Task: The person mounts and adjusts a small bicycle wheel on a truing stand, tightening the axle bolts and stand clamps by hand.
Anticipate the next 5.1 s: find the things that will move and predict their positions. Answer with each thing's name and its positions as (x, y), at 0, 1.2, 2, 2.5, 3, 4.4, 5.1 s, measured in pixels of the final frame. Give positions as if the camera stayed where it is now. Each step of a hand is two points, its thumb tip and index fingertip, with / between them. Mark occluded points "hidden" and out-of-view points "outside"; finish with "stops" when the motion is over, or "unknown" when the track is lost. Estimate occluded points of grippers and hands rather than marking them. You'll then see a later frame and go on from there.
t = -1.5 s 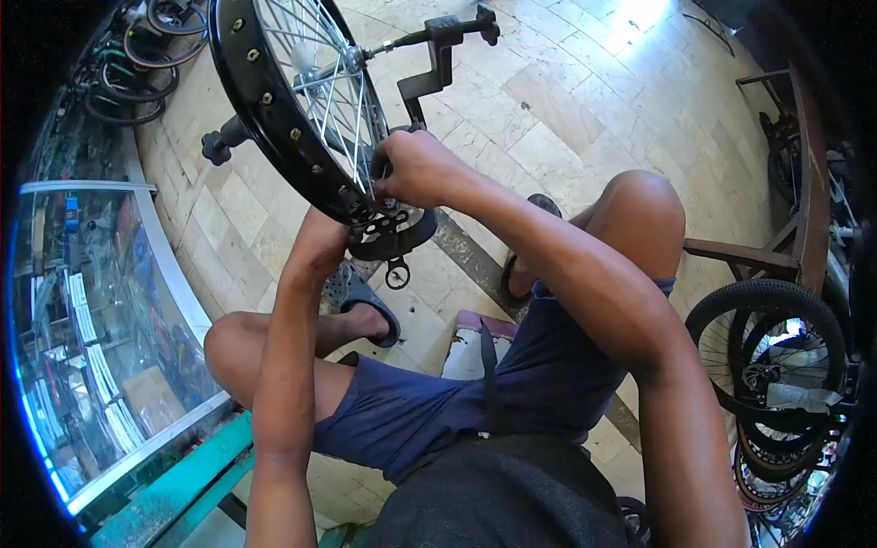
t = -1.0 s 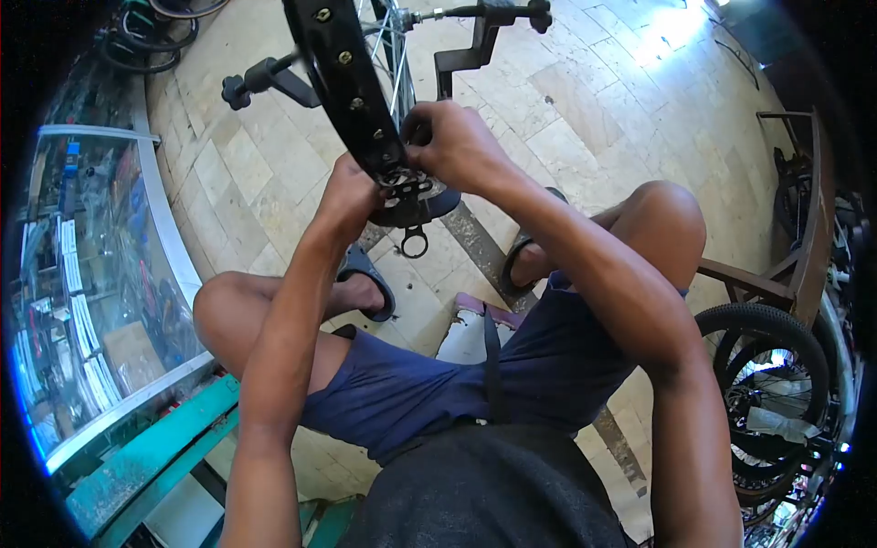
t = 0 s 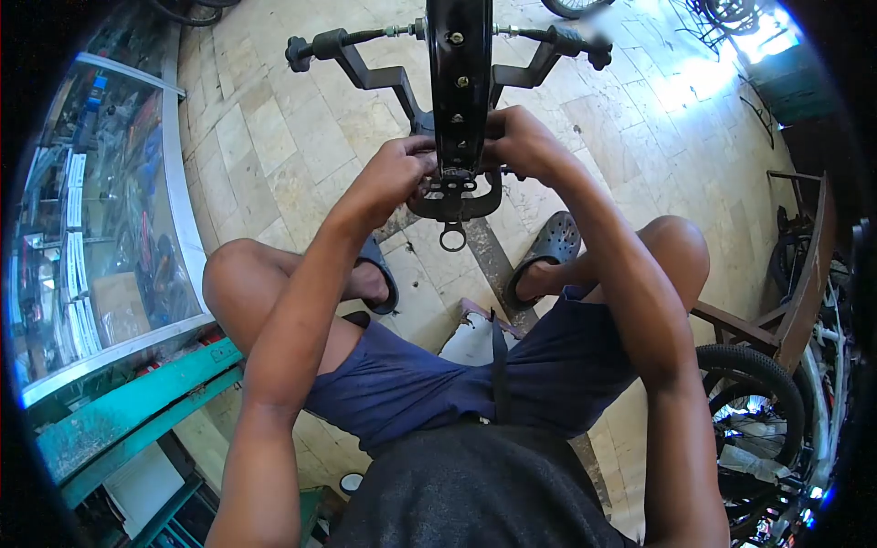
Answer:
small black-rimmed spoked bicycle wheel: (459, 58) (462, 29) (456, 29) (446, 34) (442, 32) (427, 24) (427, 27)
left hand: (437, 163)/(449, 155) (447, 159)/(458, 150) (440, 161)/(456, 157) (469, 155)/(467, 145) (471, 144)/(466, 155) (446, 150)/(439, 137) (452, 155)/(448, 146)

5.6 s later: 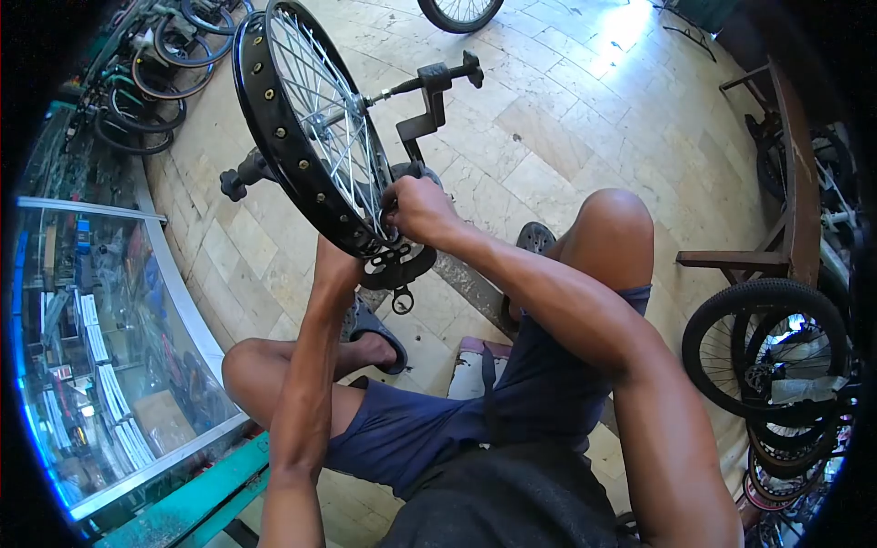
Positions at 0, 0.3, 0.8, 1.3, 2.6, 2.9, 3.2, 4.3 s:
small black-rimmed spoked bicycle wheel: (314, 123) (315, 123) (316, 122) (314, 122) (313, 124) (312, 122) (316, 123) (349, 125)
round silver spoke wrench: (388, 219) (399, 195) (391, 219) (381, 224) (384, 222) (385, 221) (386, 188) hidden
left hand: (378, 221)/(374, 215) (359, 229)/(365, 224) (383, 226)/(379, 232) (381, 220)/(384, 210) (383, 228)/(384, 218) (373, 225)/(372, 214) (385, 231)/(379, 225) (386, 227)/(377, 221)
right hand: (389, 220)/(389, 208) (400, 198)/(397, 191) (394, 218)/(410, 204) (383, 224)/(402, 215) (382, 227)/(403, 211) (389, 222)/(404, 206) (394, 187)/(397, 186) (388, 226)/(383, 207)

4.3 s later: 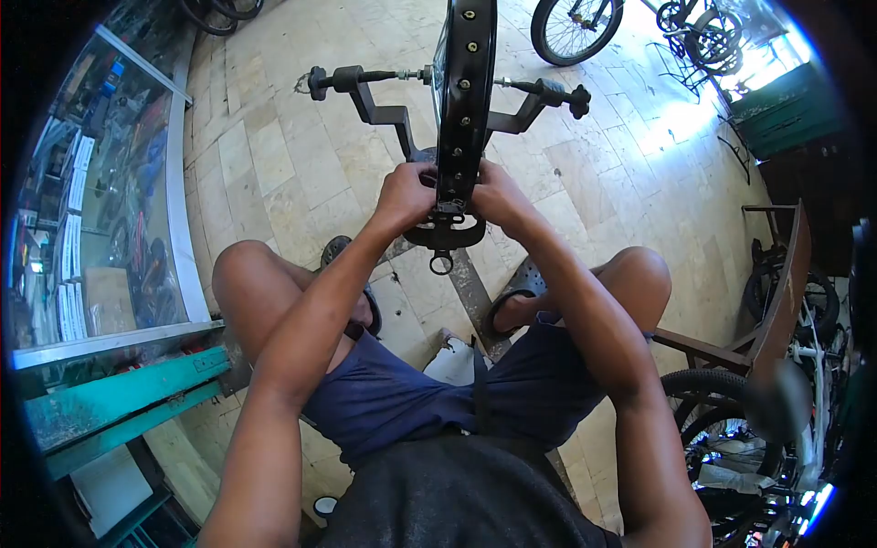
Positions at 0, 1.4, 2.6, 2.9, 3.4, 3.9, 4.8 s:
small black-rimmed spoked bicycle wheel: (465, 89) (465, 78) (467, 75) (456, 77) (441, 73) stops
right hand: (453, 192)/(452, 174) (462, 193)/(461, 178) (462, 194)/(453, 195) (455, 186)/(460, 185) (449, 187)/(456, 184) (451, 187)/(462, 184) (454, 182)/(459, 177)

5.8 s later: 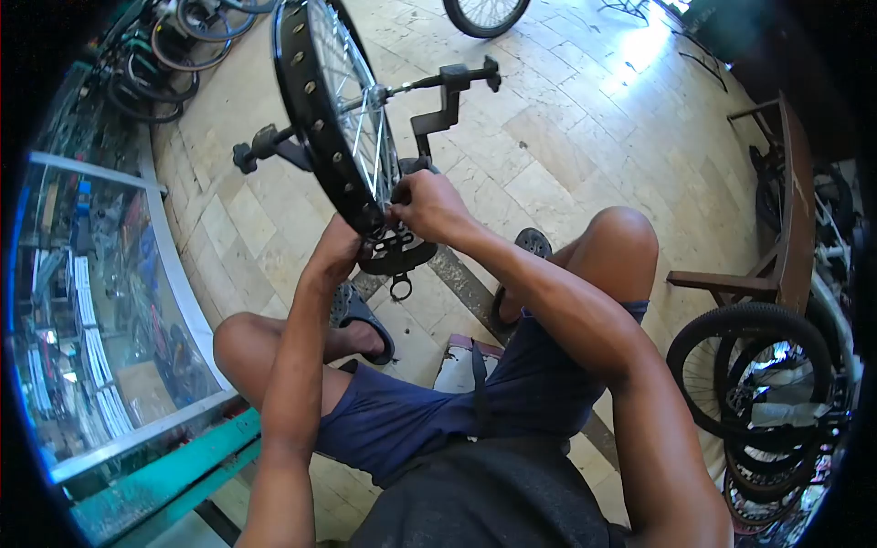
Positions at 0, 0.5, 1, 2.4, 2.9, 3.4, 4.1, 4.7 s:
small black-rimmed spoked bicycle wheel: (336, 110) (356, 118) (350, 122) (335, 105) (336, 108) (335, 107) (338, 111) (348, 127)
left hand: (383, 214)/(388, 214) (396, 215)/(393, 208) (390, 209)/(388, 212) (388, 218)/(379, 198) (384, 216)/(387, 204) (385, 207)/(388, 208) (394, 213)/(393, 210) (386, 211)/(387, 218)

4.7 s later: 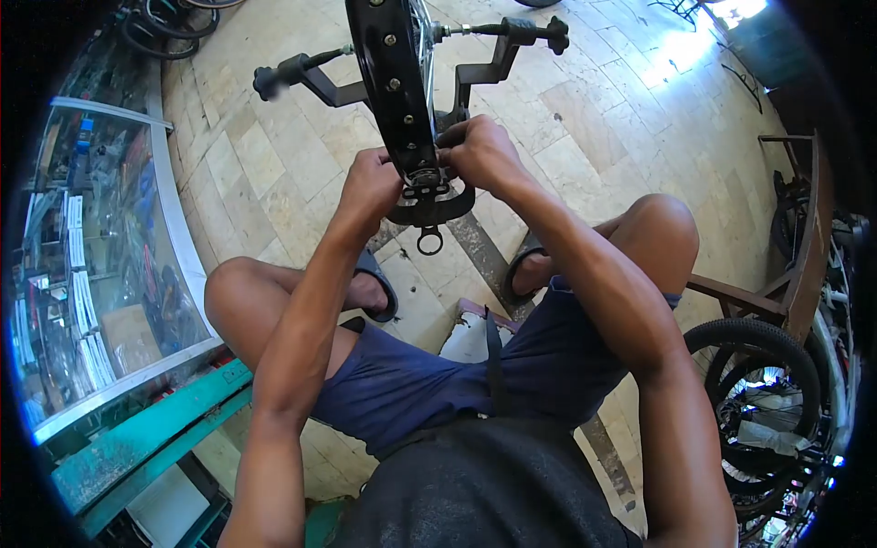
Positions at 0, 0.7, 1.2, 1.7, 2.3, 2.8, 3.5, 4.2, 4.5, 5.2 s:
small black-rimmed spoked bicycle wheel: (396, 58) (382, 40) (381, 42) (385, 35) (382, 32) (379, 32) (385, 31) (398, 51) (417, 51) (420, 47)
left hand: (426, 155)/(424, 164) (417, 159)/(415, 166) (421, 160)/(418, 145) (427, 155)/(421, 153) (418, 158)/(419, 150) (416, 154)/(419, 146) (422, 162)/(422, 152) (438, 159)/(436, 154) (426, 161)/(436, 152) (414, 163)/(422, 168)
right hand: (433, 158)/(442, 149) (435, 162)/(444, 153) (431, 159)/(440, 153) (424, 156)/(436, 148) (432, 164)/(448, 151) (428, 160)/(444, 151) (446, 144)/(452, 141) (429, 157)/(435, 147) stops

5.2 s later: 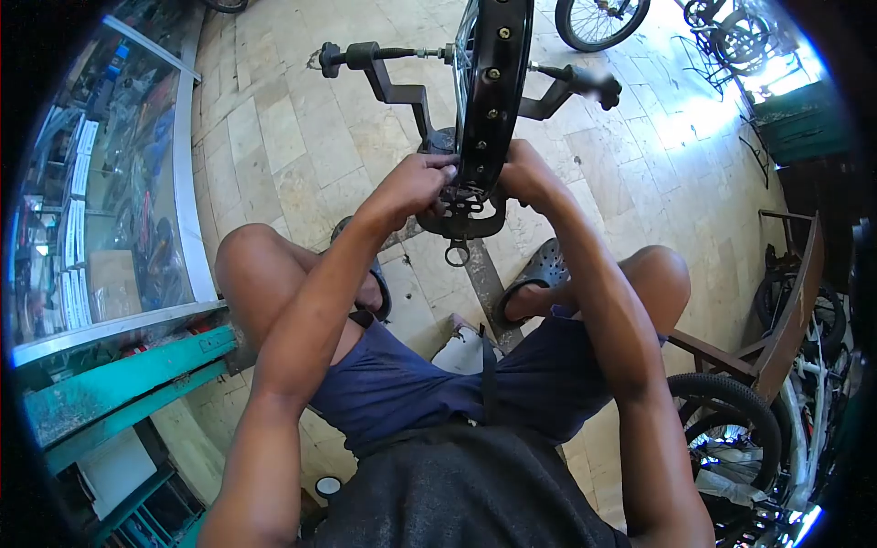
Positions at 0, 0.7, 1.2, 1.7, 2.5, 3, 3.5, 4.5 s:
small black-rimmed spoked bicycle wheel: (491, 71) (488, 72) (487, 67) (495, 58) (472, 50) (461, 49) (458, 51) (471, 59)
round silver spoke wrench: hidden hidden hidden hidden hidden (515, 163) (483, 178) (481, 175)
left hand: (458, 177)/(461, 183) (471, 173)/(471, 177) (472, 172)/(473, 176) (471, 176)/(468, 175) (479, 171)/(471, 173) (467, 168)/(474, 156) (467, 182)/(470, 165) (488, 173)/(474, 172)
right hand: (475, 173)/(476, 170) (478, 177)/(485, 174) (484, 168)/(486, 165) (474, 180)/(475, 166) (473, 171)/(480, 173) (525, 167)/(530, 166) (498, 180)/(501, 173) (474, 174)/(482, 172)

